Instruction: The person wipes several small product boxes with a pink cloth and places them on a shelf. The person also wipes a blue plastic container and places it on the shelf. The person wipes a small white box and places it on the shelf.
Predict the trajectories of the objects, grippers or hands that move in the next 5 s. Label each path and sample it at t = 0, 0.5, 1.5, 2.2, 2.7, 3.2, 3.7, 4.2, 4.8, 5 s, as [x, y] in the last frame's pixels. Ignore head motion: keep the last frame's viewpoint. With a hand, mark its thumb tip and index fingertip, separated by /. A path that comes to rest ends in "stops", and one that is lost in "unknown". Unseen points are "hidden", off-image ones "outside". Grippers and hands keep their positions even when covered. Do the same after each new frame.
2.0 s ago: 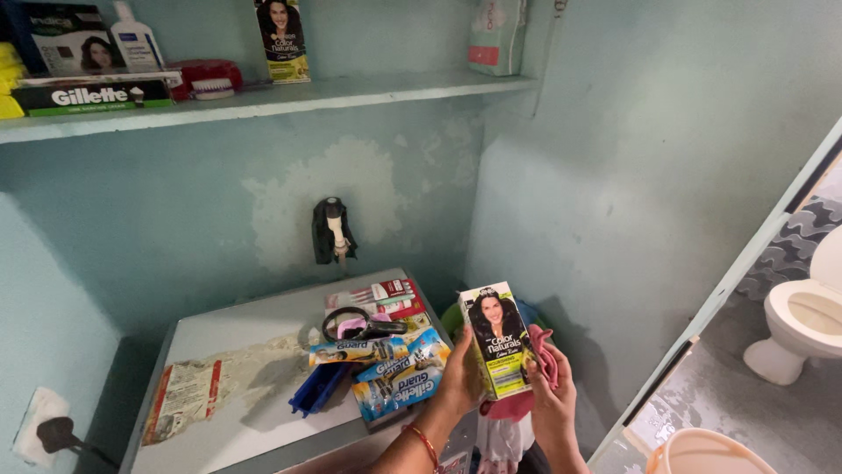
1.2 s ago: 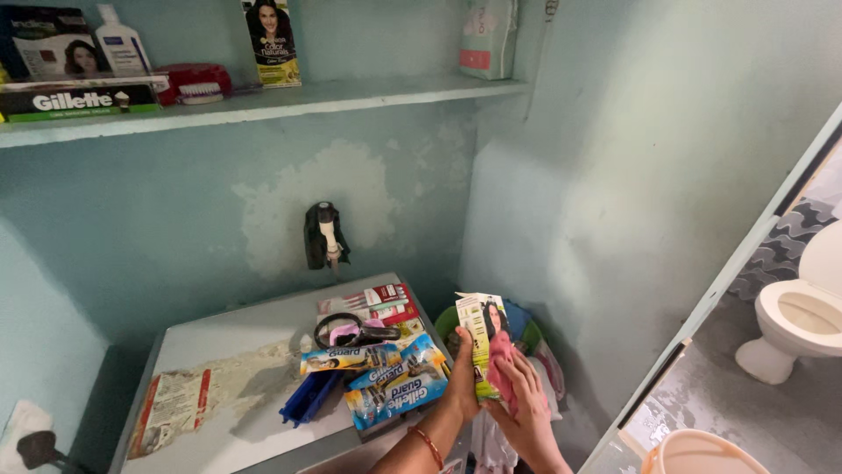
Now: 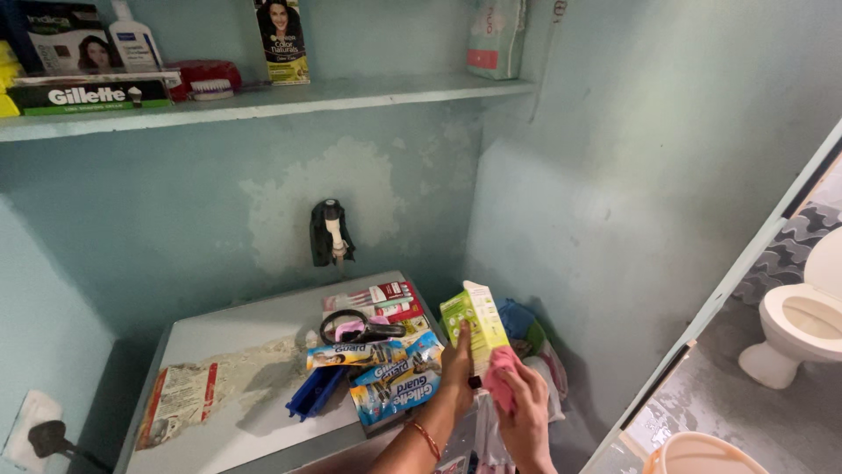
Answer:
Color Naturals hair dye box: [476, 330] [476, 328] [473, 342] [509, 342] [510, 364] [507, 335] [511, 330] [515, 386] [530, 390] [512, 371]
pink cloth: [503, 375] [511, 390] [483, 370] [533, 375] [512, 322] [506, 350] [509, 340] [528, 353] [563, 368] [535, 381]
left hand: [464, 325]/[484, 331] [469, 322]/[466, 316] [455, 318]/[482, 325] [483, 338]/[515, 345] [490, 344]/[506, 330] [477, 345]/[510, 342] [494, 343]/[513, 340] [500, 380]/[521, 383] [514, 381]/[525, 382] [493, 362]/[511, 364]
right hand: [496, 394]/[505, 367] [509, 397]/[527, 374] [474, 421]/[464, 376] [533, 396]/[528, 380] [514, 351]/[504, 317] [499, 388]/[493, 359] [508, 368]/[502, 344] [525, 378]/[531, 348] [561, 368]/[558, 348] [541, 391]/[545, 369]

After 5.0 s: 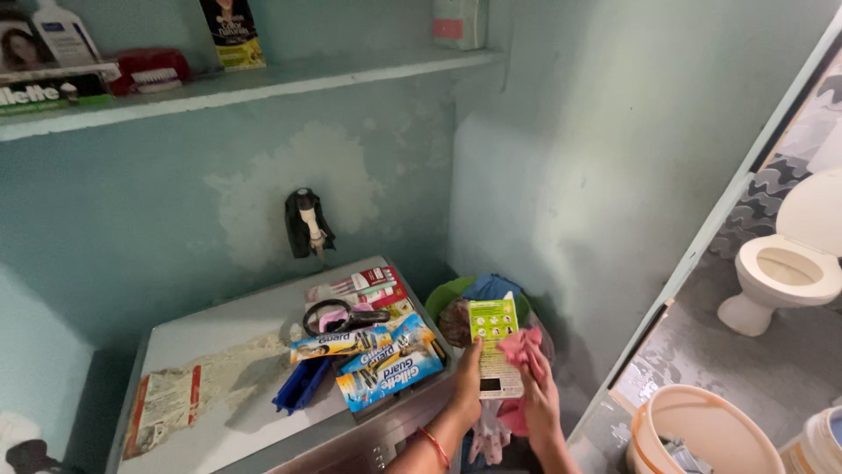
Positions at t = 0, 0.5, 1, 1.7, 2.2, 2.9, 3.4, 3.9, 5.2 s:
Color Naturals hair dye box: [497, 348] [513, 343] [515, 363] [502, 355] [509, 362] [493, 329] [509, 356] [516, 370] [496, 400]
pink cloth: [521, 355] [556, 382] [536, 354] [505, 369] [530, 340] [513, 395] [591, 330] [535, 335] [515, 340]
left hand: [478, 340]/[496, 341] [502, 347]/[494, 327] [505, 353]/[521, 354] [468, 343]/[510, 346] [496, 349]/[509, 354] [509, 347]/[492, 327] [513, 386]/[509, 345] [519, 395]/[518, 358] [506, 370]/[503, 346]
right hand: [527, 364]/[531, 343] [546, 369]/[557, 360] [553, 382]/[539, 352] [505, 392]/[507, 366] [547, 350]/[538, 331] [522, 381]/[517, 363] [613, 330]/[623, 312] [518, 368]/[535, 330] [502, 359]/[508, 342]

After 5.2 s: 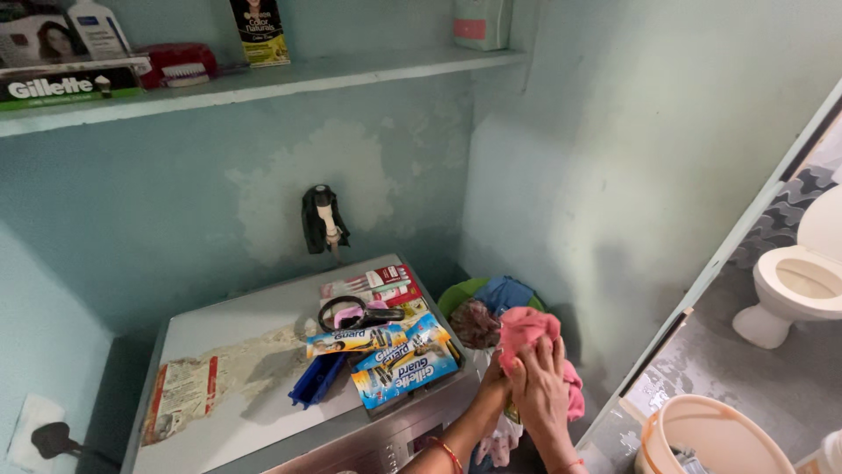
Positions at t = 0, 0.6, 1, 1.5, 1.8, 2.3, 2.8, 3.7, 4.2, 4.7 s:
Color Naturals hair dye box: [510, 402] [501, 348] [516, 338] [518, 348] [505, 331] [496, 321] [528, 361] [477, 390] [174, 405] [235, 266]
pink cloth: [533, 342] [538, 362] [539, 347] [543, 329] [531, 354] [526, 372] [569, 325] [514, 354] [249, 384] [193, 365]
left hand: [522, 372]/[518, 348] [488, 343]/[489, 345] [509, 340]/[511, 329] [506, 347]/[532, 352] [496, 334]/[516, 331] [514, 341]/[482, 307] [509, 354]/[533, 355] [484, 396]/[473, 352] [213, 403]/[143, 405] [227, 312]/[233, 268]
right hand: [519, 360]/[525, 344] [530, 367]/[536, 345] [541, 356]/[546, 334] [545, 334]/[545, 317] [536, 357]/[533, 338] [542, 367]/[534, 347] [560, 329]/[560, 310] [528, 330]/[514, 322] [254, 362]/[253, 353] [259, 321]/[283, 267]

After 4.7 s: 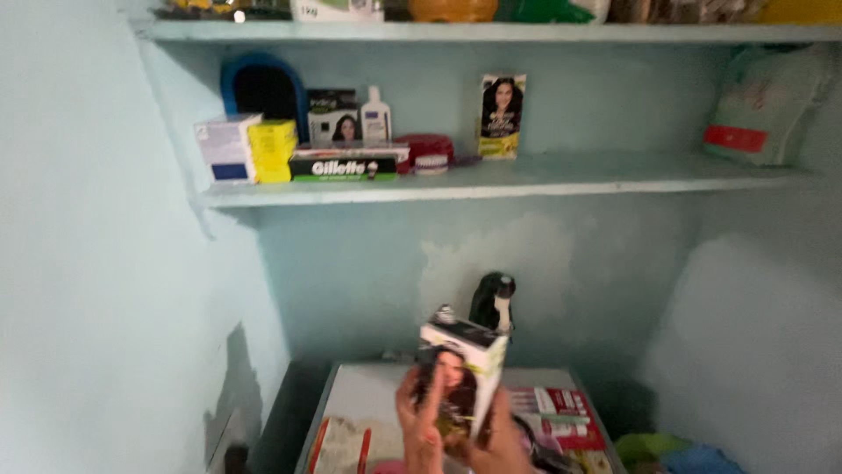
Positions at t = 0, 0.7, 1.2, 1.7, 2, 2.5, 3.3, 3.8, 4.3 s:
Color Naturals hair dye box: [459, 382] [581, 130] [543, 124] [531, 125] [532, 124] [550, 123] stops
pink cloth: [388, 467] [388, 467] [388, 467] [388, 467] [388, 467] [388, 467] [388, 467] outside outside
left hand: [432, 422]/[436, 362] [543, 204]/[532, 162] [538, 179]/[506, 152] [533, 179]/[497, 157] [532, 178]/[498, 159] [540, 185]/[515, 195] [452, 472]/[458, 425] outside/[439, 469] [561, 465]/[544, 436]
right hand: [448, 429]/[480, 372] [577, 157]/[599, 130] [536, 143]/[558, 131] [527, 156]/[547, 123] [525, 163]/[549, 122] [550, 168]/[554, 177] outside/[516, 471] outside outside

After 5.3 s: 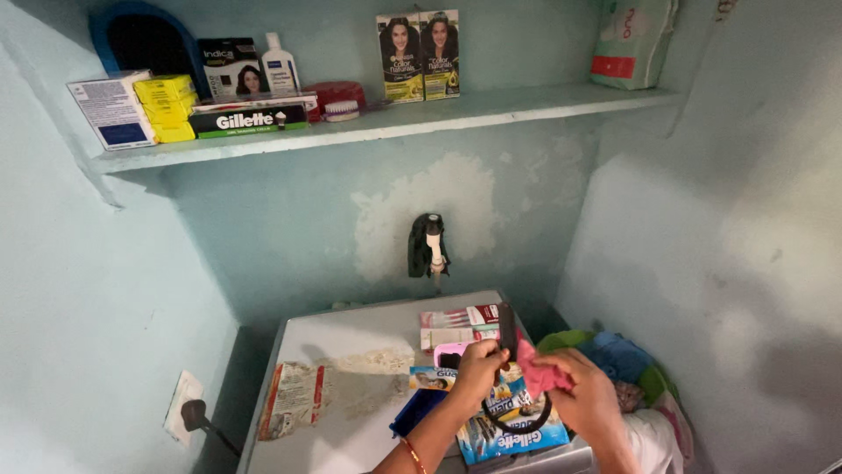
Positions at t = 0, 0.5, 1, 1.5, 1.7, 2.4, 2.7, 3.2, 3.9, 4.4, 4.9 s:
pink cloth: [539, 371] [539, 372] [568, 366] [528, 274] [516, 163] [461, 115] [458, 119] [526, 273] [557, 399] [517, 403] [499, 395]
black magnifying glass: [513, 382] [518, 338] [540, 409] [475, 238] [469, 132] [421, 104] [418, 102] [428, 104] stops
single Gillette Guard razor packet: [437, 378] [437, 378] [437, 378] [437, 378] [437, 378] [437, 378] [437, 378] [437, 378] [423, 362] [357, 387] [357, 387]
blue plastic container: [417, 412] [417, 412] [417, 412] [417, 412] [417, 412] [417, 412] [417, 412] [417, 412] [417, 412] [417, 412] [425, 367]
left hand: [509, 352]/[509, 362] [522, 347]/[524, 341] [540, 379]/[550, 371] [486, 261]/[497, 232] [430, 162]/[450, 128] [413, 178]/[403, 111] [418, 181]/[401, 113] [453, 346]/[460, 300] [397, 372]/[406, 351] [361, 427]/[349, 390] [408, 380]/[402, 379]
right hand: [548, 388]/[535, 356] [536, 396]/[545, 356] [564, 361]/[582, 337] [527, 266]/[533, 246] [513, 147]/[517, 147] [448, 96]/[452, 92] [455, 108]/[453, 99] [531, 263]/[531, 246] [564, 385]/[562, 371] [525, 387]/[520, 372] [506, 384]/[508, 364]

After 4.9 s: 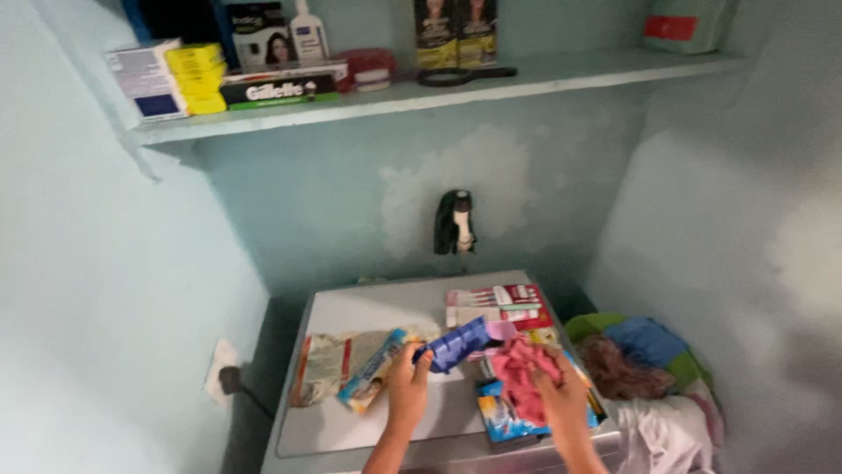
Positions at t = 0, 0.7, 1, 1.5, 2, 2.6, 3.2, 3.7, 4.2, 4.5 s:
pink cloth: [525, 375] [648, 398] [749, 416] [755, 398] [804, 418] [747, 422] [732, 451] [743, 473] [696, 456] [693, 457]
blue plastic container: [454, 345] [705, 408] [714, 425] [708, 397] [732, 404] [720, 432] [725, 454] [740, 465] [743, 440] [732, 425]
left hand: [432, 356]/[427, 355] [624, 392]/[620, 399] [646, 399]/[647, 408] [651, 373]/[660, 373] [643, 377]/[655, 380] [680, 399]/[696, 407] [685, 420]/[703, 415] [709, 444]/[711, 425] [700, 418]/[699, 400] [689, 401]/[686, 383]
right hand: [532, 365]/[535, 345] [652, 417]/[656, 390] [744, 416]/[766, 398] [760, 407]/[786, 387] [809, 416]/[836, 405] [722, 420]/[746, 408] [722, 447]/[732, 428] outside/[718, 449] outside/[690, 449] [691, 473]/[679, 454]

